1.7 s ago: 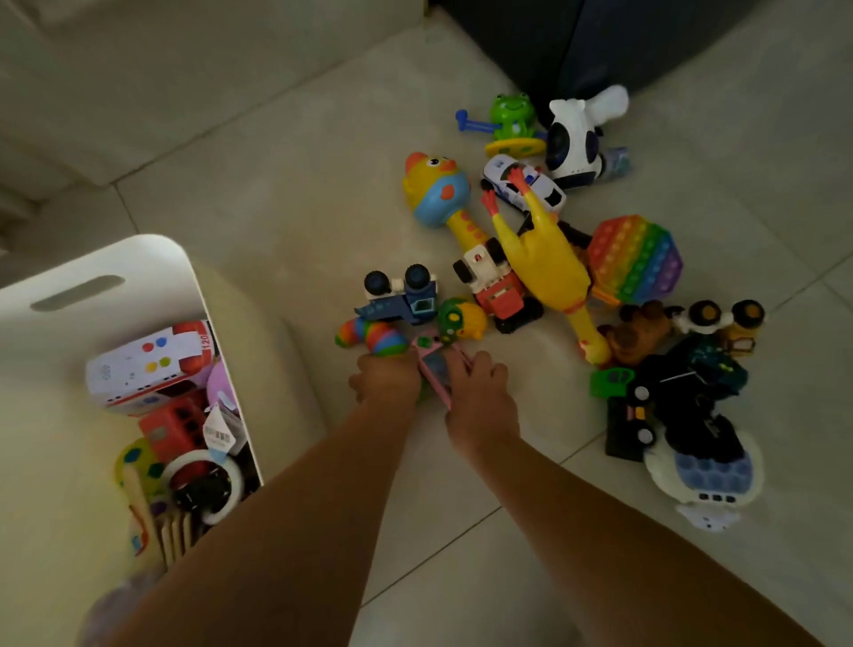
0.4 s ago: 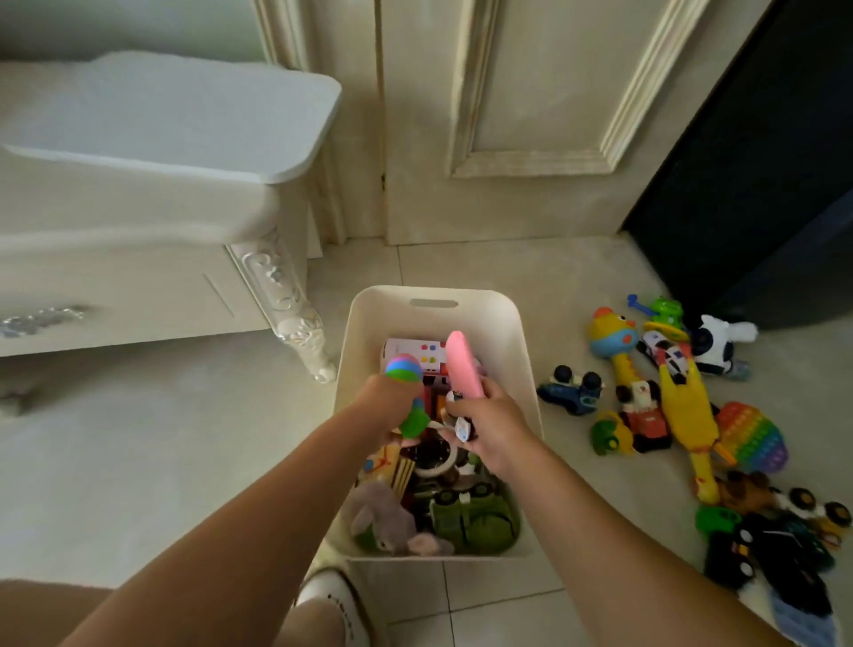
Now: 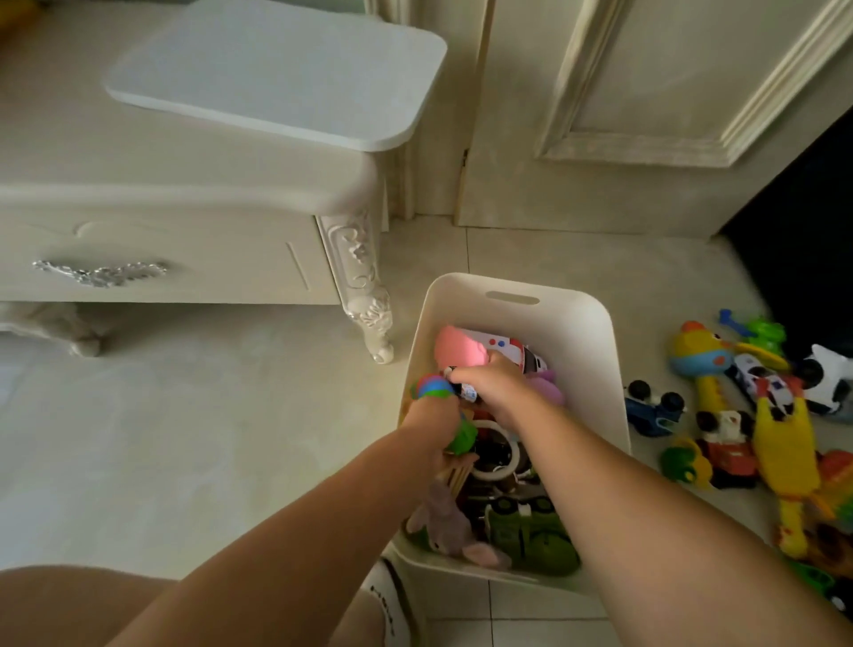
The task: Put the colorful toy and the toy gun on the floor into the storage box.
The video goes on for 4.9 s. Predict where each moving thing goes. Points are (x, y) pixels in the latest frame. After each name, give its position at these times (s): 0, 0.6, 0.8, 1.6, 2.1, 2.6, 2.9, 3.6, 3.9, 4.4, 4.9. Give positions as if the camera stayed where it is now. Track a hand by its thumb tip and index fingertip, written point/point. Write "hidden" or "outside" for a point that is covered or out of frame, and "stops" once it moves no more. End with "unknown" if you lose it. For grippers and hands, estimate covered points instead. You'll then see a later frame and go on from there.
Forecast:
rainbow striped slug toy: (443, 404) (448, 427) (453, 424) (432, 397) stops
flat pink toy: (460, 351) (421, 373) stops
black toy motorcycle: outside outside outside outside outside outside outside outside outside outside (690, 379)
black and green toy truck: (814, 603) (814, 603) (814, 603) (814, 603) (814, 603) (814, 603) (810, 591) (812, 586) (779, 546) (765, 443) (506, 340)
white and blue pop-it game console: outside outside outside outside outside outside outside outside (821, 643) (824, 553) (585, 419)
left hand: (458, 399)/(461, 406) (462, 427)/(454, 440) (468, 419)/(460, 427) (513, 400)/(509, 366) (799, 537)/(808, 495) (829, 619)/(784, 583) (852, 642)/(796, 619) outside/(839, 628) (831, 613)/(804, 584) (828, 512)/(796, 480) (568, 396)/(551, 375)
right hand: (444, 376)/(464, 361) (464, 352)/(467, 347) (468, 364)/(467, 364) (602, 399)/(589, 382) (846, 554)/(839, 529) outside outside outside outside outside (663, 359)/(630, 379)

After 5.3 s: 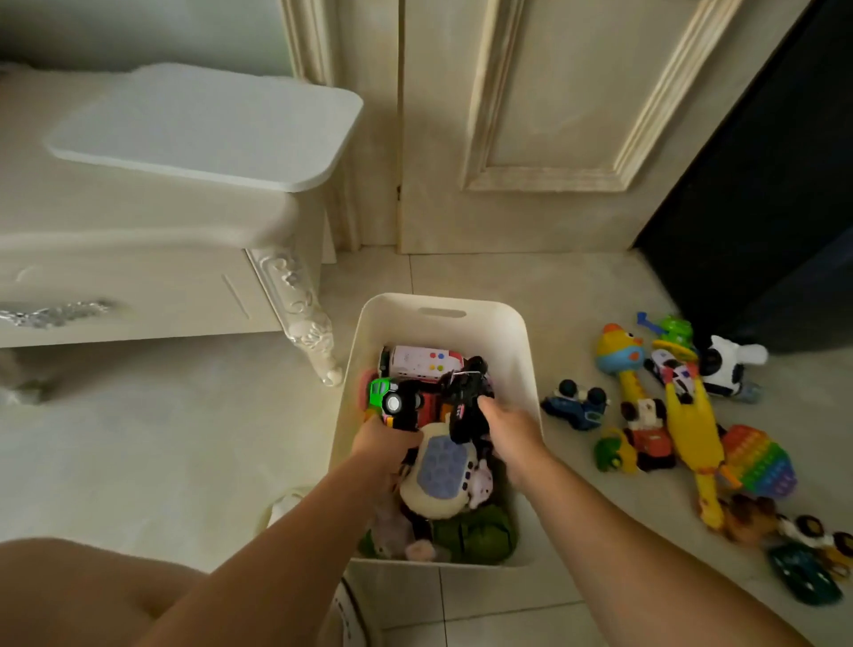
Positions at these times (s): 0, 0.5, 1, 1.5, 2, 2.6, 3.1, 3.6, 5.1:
black toy motorcycle: (465, 404) (482, 437) (485, 435) (495, 466) (495, 466) (495, 466) (495, 466) (495, 466) hidden
black and green toy truck: (396, 404) (385, 430) (394, 438) (391, 447) stops
blue toy vehicle: (574, 406) (574, 406) (574, 406) (574, 406) (588, 408) (614, 391) (483, 324) (438, 371) (450, 380)
small green and yellow round toy: (616, 452) (616, 452) (616, 452) (610, 451) (604, 450) (631, 427) (553, 336) (484, 365) (484, 365)
left hand: (418, 434)/(408, 428) (392, 447)/(370, 438) (399, 467)/(368, 427) (542, 383)/(555, 336) (583, 414)/(585, 377) (623, 397)/(603, 400) (489, 333)/(477, 335) (442, 372)/(435, 383) (665, 430)/(634, 398)
right hand: (482, 398)/(477, 414) (504, 450)/(498, 413) (491, 473)/(488, 440) (611, 414)/(614, 392) (602, 457)/(617, 426) (617, 414)/(630, 420) (539, 337)/(558, 322) (496, 375)/(501, 344) (673, 461)/(713, 457)

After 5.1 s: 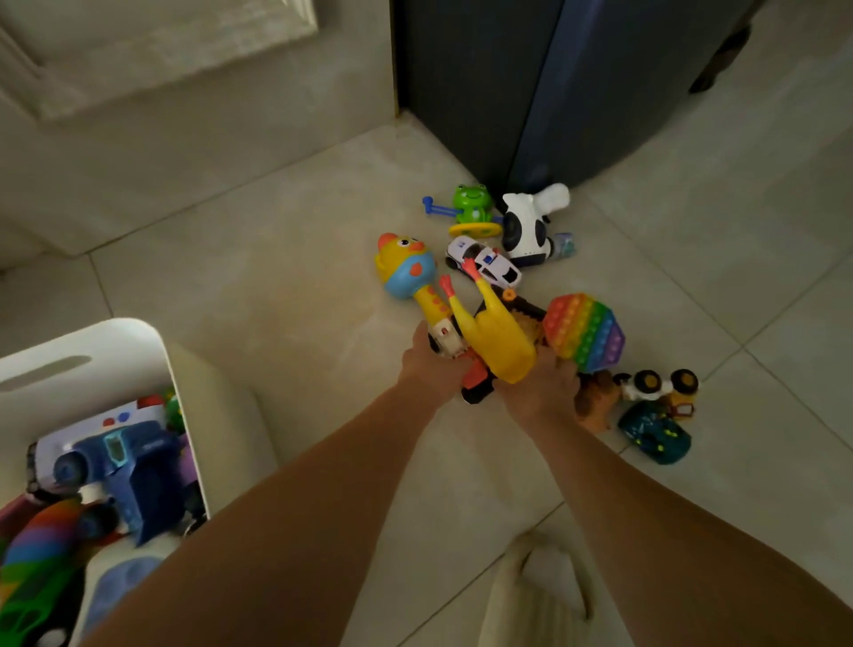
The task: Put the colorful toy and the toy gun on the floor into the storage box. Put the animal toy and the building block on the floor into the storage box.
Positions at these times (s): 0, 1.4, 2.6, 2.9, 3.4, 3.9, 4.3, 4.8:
red and white toy truck: (462, 358) (376, 332) (40, 555) outside (43, 464) stops
yellow rubber chicken: (500, 337) (455, 364) (70, 518) (76, 478) (48, 480) outside outside outside
left hand: (469, 356)/(433, 323) (338, 300)/(334, 300) outside outside outside outside outside outside
right hand: (495, 382)/(538, 351) (437, 408)/(462, 390) (60, 630)/(105, 526) (38, 590)/(99, 517) (32, 576)/(56, 527) outside/(14, 569) outside (27, 615)/(17, 557)

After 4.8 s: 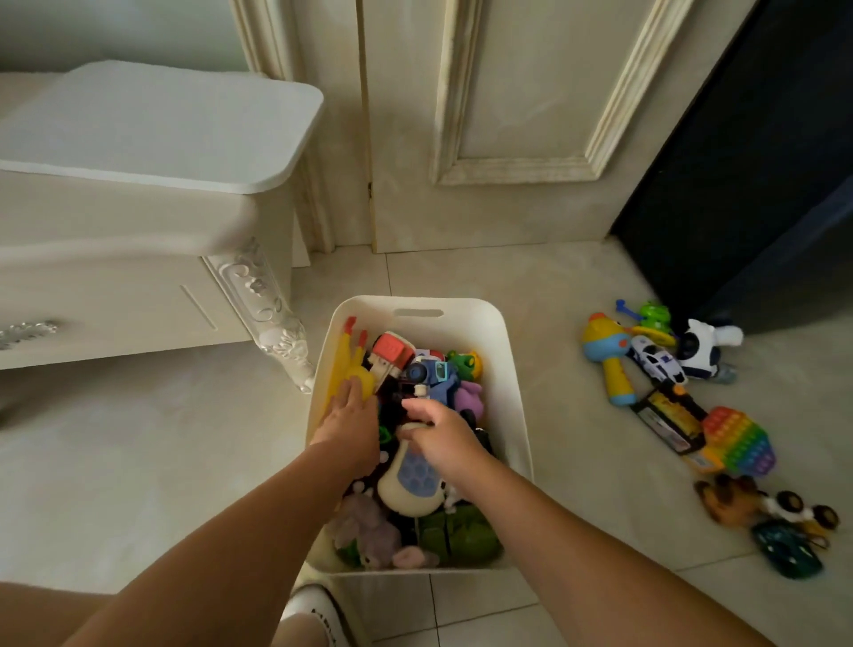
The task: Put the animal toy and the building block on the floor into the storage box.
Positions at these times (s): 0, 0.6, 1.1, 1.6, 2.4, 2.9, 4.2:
brown toy animal: (729, 499) (729, 499) (729, 499) (741, 499) (687, 510) (645, 443) (410, 392)
white and yellow toy construction truck: (801, 514) (801, 514) (801, 514) (794, 512) (764, 509) (716, 469) (460, 340)
dark teal toy: (786, 548) (786, 548) hidden hidden (758, 558) (693, 530) (462, 399)
left hand: (372, 436)/(374, 395) (614, 417)/(630, 374) (718, 485)/(704, 452) (745, 515)/(723, 484) (682, 490)/(669, 495) (625, 428)/(627, 438) (390, 393)/(390, 400)
right hand: (412, 428)/(403, 398) (650, 404)/(640, 389) (810, 501)/(829, 497) (767, 517)/(825, 513) (763, 525)/(791, 514) (708, 493)/(730, 494) (467, 368)/(476, 358)

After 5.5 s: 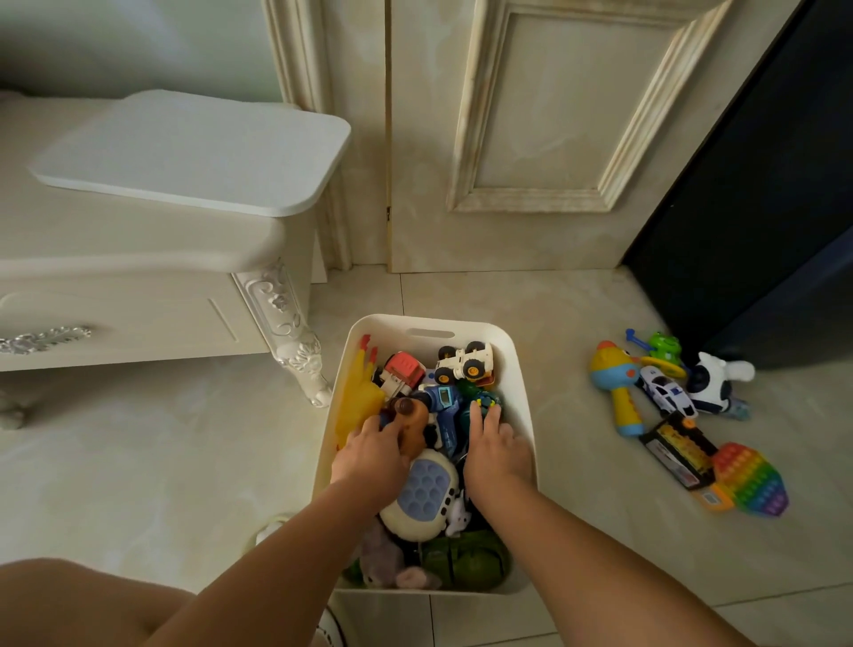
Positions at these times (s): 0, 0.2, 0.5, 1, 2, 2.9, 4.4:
yellow and blue duck rattle: (616, 372) (616, 372) (616, 372) (616, 372) (611, 374) (604, 364) (394, 362)
black and orange toy box: (681, 451) (681, 451) (681, 451) (681, 451) (664, 452) (643, 438) (399, 552)
left hand: (409, 446)/(402, 425) (413, 422)/(401, 395) (470, 403)/(475, 364) (622, 441)/(628, 408) (641, 415)/(615, 423) (627, 422)/(615, 425) (399, 442)/(388, 443)
right hand: (476, 444)/(478, 393) (479, 442)/(474, 387) (534, 423)/(528, 364) (696, 479)/(706, 447) (677, 469)/(671, 459) (655, 430)/(660, 434) (383, 511)/(384, 504)

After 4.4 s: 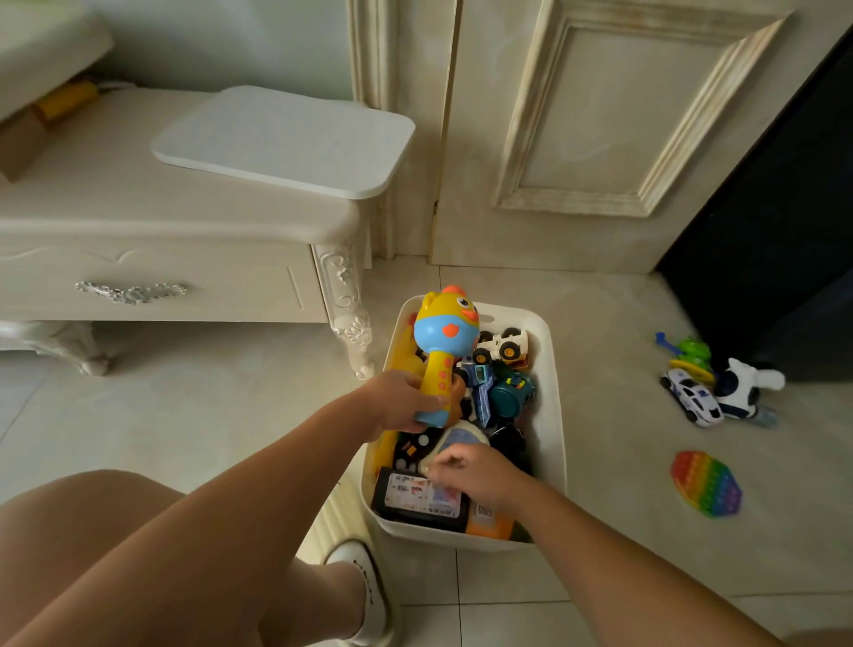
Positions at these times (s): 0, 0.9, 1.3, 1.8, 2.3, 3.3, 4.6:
yellow and blue duck rattle: (445, 334) (432, 451) (442, 456) stops
rainbow octagon pop-it: (705, 483) (705, 483) (705, 483) (701, 483) (669, 456) (576, 328) (475, 418)
white toy police car: (692, 398) (692, 398) (692, 398) (692, 398) (692, 398) (641, 334) (528, 449)
left hand: (448, 401)/(436, 404) (438, 420)/(438, 407) (564, 374)/(569, 369) (683, 455)/(668, 444) (685, 434)/(659, 433) (588, 309)/(569, 310) (482, 402)/(480, 371)
right hand: (430, 461)/(428, 458) (464, 456)/(452, 438) (644, 386)/(634, 371) (735, 490)/(746, 489) (710, 436)/(703, 434) (648, 339)/(650, 337) (516, 441)/(532, 433)

